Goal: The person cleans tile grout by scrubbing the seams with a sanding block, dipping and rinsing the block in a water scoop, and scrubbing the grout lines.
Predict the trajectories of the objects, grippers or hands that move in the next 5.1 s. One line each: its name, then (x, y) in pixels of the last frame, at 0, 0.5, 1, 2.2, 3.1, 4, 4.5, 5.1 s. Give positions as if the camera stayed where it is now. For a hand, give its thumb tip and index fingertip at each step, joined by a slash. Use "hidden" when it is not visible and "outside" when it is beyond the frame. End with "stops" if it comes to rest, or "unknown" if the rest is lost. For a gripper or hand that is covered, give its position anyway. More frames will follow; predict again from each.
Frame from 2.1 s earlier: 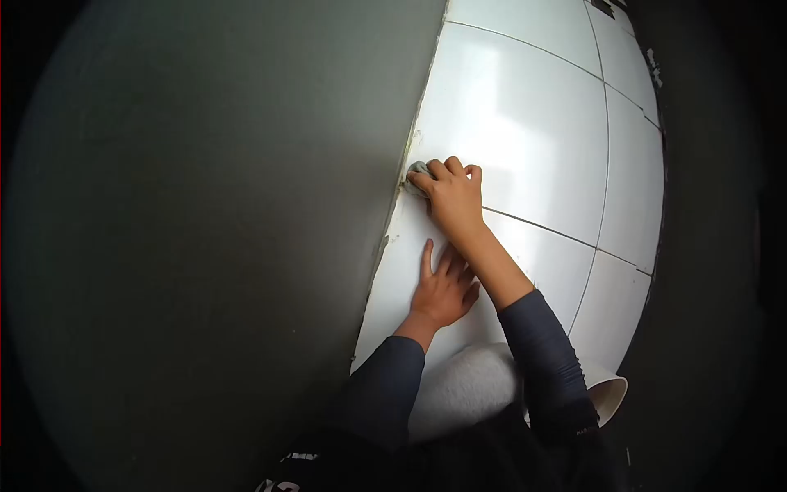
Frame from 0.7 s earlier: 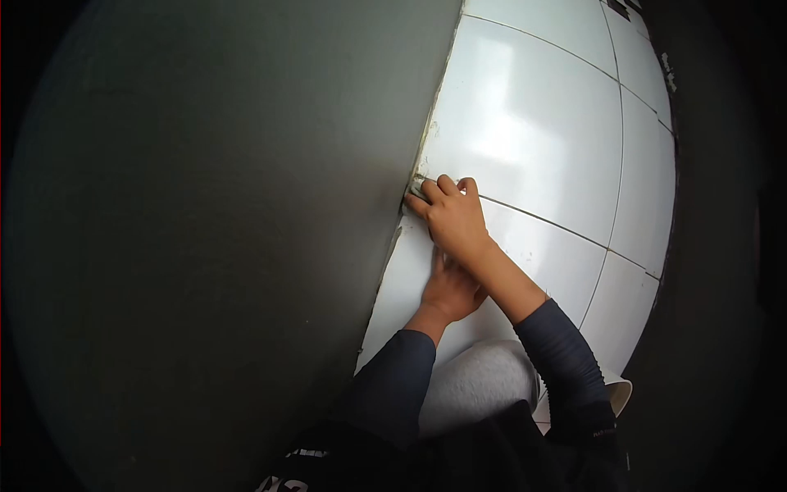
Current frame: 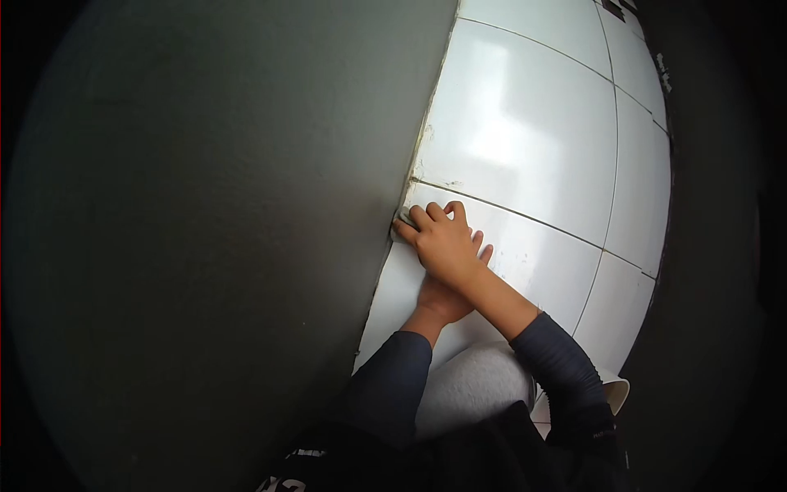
gray sanding block: (406, 219) (420, 181) (416, 182) (420, 160) (418, 165) (432, 113) (433, 107) (431, 122)
left hand: (485, 280)/(490, 242) (479, 290)/(483, 250) (481, 282)/(483, 244) (483, 284)/(481, 255) (483, 289)/(483, 254) stops
right hand: (416, 232)/(406, 225) (432, 195)/(419, 186) (430, 197)/(413, 185) (431, 169)/(421, 165) (431, 176)/(421, 170) (445, 125)/(434, 124) (447, 117)/(436, 116) (446, 134)/(432, 130)

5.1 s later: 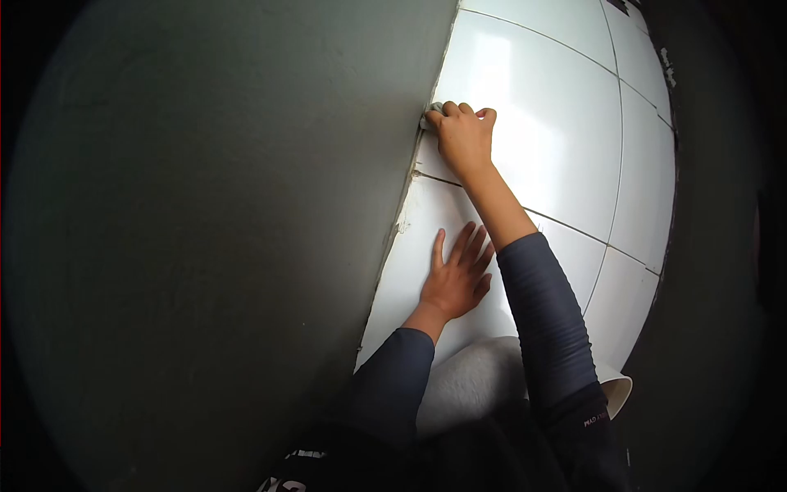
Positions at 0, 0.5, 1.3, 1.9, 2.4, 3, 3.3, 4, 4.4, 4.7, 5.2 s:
gray sanding block: (433, 114) (483, 195) (564, 322) (573, 325) stops
crumpled gray rag: hidden hidden (576, 416) (596, 424) (616, 431) (582, 380) (596, 398) (593, 395) (607, 409) (606, 410) (600, 343)
left hand: (487, 278)/(491, 245) (488, 278)/(491, 243) (523, 300)/(525, 275) (575, 420)/(590, 412) (577, 404)/(582, 399) (579, 401)/(583, 398) (580, 403)/(586, 400) (582, 403)/(589, 397) (583, 401)/(590, 397) (584, 403)/(592, 400) (515, 305)/(525, 295)
right hand: (449, 127)/(434, 122) (476, 201)/(473, 186) (575, 323)/(584, 326) (572, 408)/(589, 402) (613, 425)/(621, 421) (569, 383)/(582, 370) (591, 383)/(591, 383) (587, 388)/(594, 380) (611, 390)/(601, 392) (617, 392)/(593, 399) (620, 395)/(597, 407)

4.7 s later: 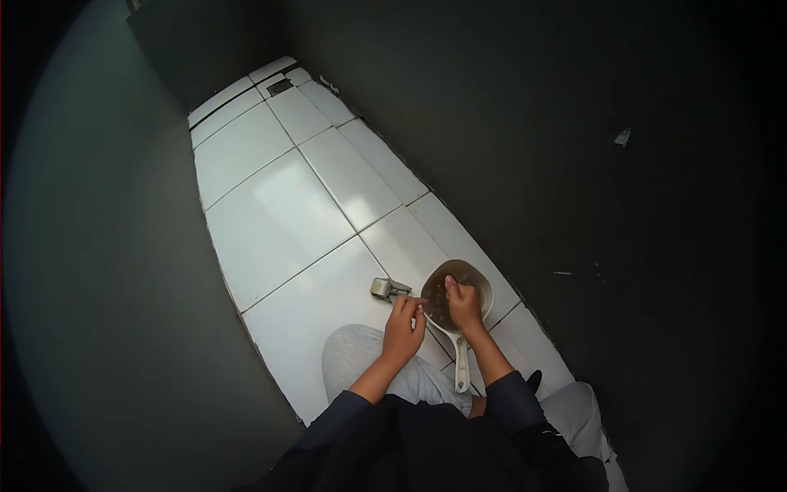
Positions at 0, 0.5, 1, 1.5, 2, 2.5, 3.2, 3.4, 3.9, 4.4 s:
crumpled gray rag: (457, 292) (362, 280) (276, 267) (217, 257) (236, 309) (246, 334) (249, 337) (272, 307) (462, 291) (444, 293)
left hand: (420, 311)/(425, 303) (307, 319)/(307, 310) (313, 341)/(300, 331) (316, 342)/(303, 331) (314, 341)/(302, 330) (320, 344)/(309, 337) (317, 342)/(301, 329) (314, 343)/(300, 332) (332, 294)/(333, 294) (427, 312)/(432, 305)
right hand: (446, 276)/(449, 299) (459, 273)/(461, 297) (285, 273)/(275, 260) (221, 259)/(219, 260) (244, 314)/(239, 314) (254, 336)/(251, 337) (250, 330)/(248, 336) (275, 292)/(264, 294) (450, 292)/(453, 285) (438, 299)/(441, 286)

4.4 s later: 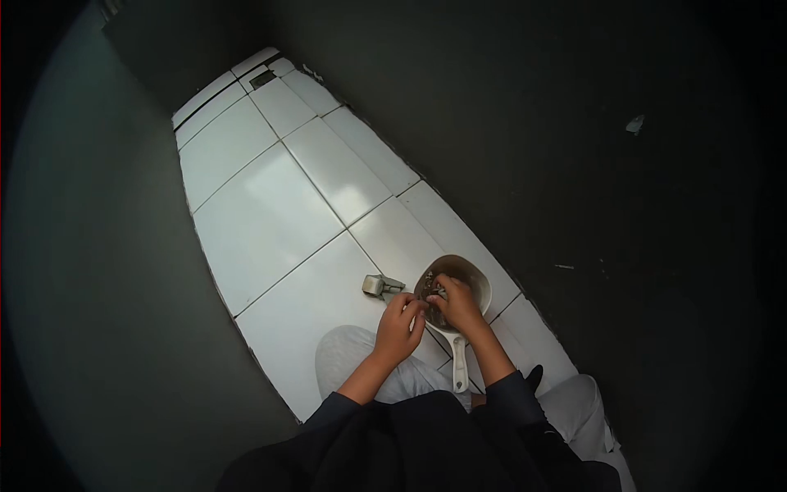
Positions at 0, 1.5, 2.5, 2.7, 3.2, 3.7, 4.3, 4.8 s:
crumpled gray rag: (439, 290) (438, 296) (456, 283) (453, 286) (447, 286) (452, 289) (321, 254) (303, 263)
right hand: (433, 296)/(436, 283) (432, 302)/(443, 283) (437, 284)/(443, 281) (433, 280)/(434, 286) (431, 276)/(438, 290) (451, 265)/(453, 290) (318, 262)/(314, 247) (305, 264)/(298, 257)

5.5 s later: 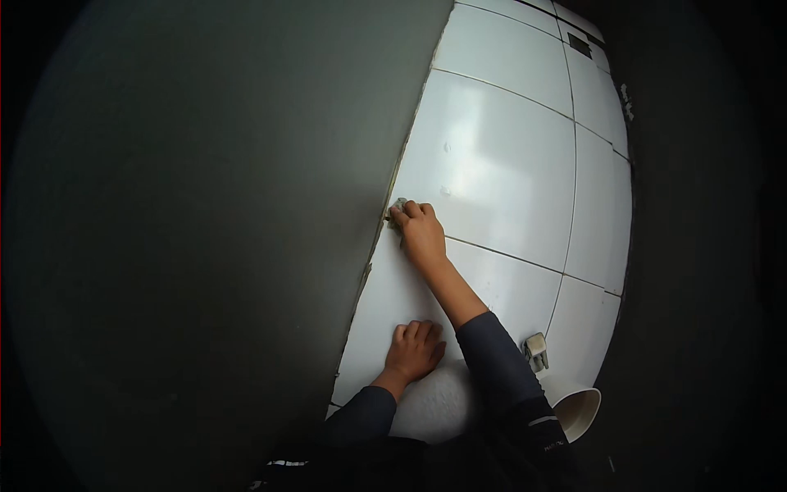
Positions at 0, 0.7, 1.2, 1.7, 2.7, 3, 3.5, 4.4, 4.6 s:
crumpled gray rag: (398, 212) (381, 245) (392, 284) (540, 376) (558, 398) (570, 406) (557, 401) (560, 398) (570, 408)
left hand: (442, 345)/(436, 328) (440, 345)/(433, 329) (442, 344)/(437, 328) (442, 342)/(438, 326) (542, 436)/(548, 431) (543, 431)/(550, 426) stops
right hand: (405, 224)/(393, 208) (387, 258)/(378, 255) (395, 279)/(380, 271) (564, 372)/(553, 352) (555, 399)/(559, 391) (560, 408)/(569, 406) (551, 409)/(560, 397) (552, 403)/(567, 390) (559, 407)/(573, 393)

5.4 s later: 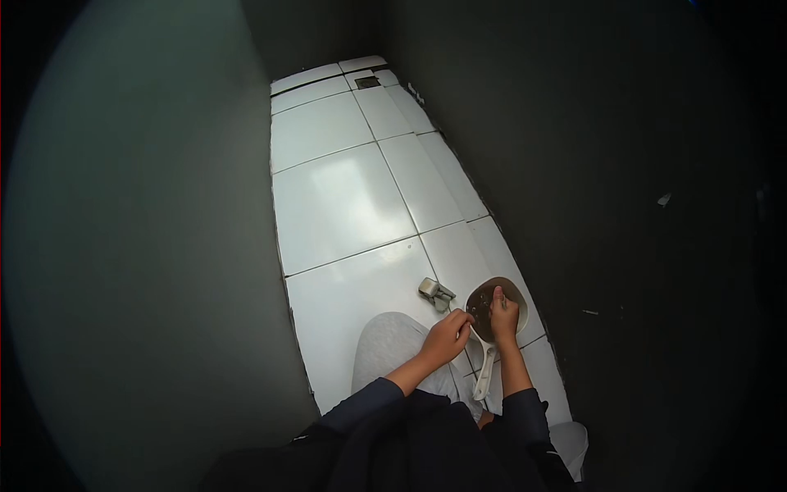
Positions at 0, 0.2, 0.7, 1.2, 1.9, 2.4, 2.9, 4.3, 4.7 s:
crumpled gray rag: (499, 304) (498, 307) (502, 310) (501, 311) (508, 319) (539, 343) hidden hidden (523, 247)
white plastic water scoop: (497, 310) (497, 310) (497, 310) (497, 310) (497, 310) (497, 310) (497, 312) (478, 196) (479, 195)
right hand: (495, 286)/(490, 310) (500, 285)/(494, 309) (509, 289)/(507, 312) (507, 288)/(505, 312) (514, 296)/(510, 320) (519, 340)/(534, 340) (480, 359)/(490, 351) (483, 231)/(487, 225) (520, 250)/(530, 242)

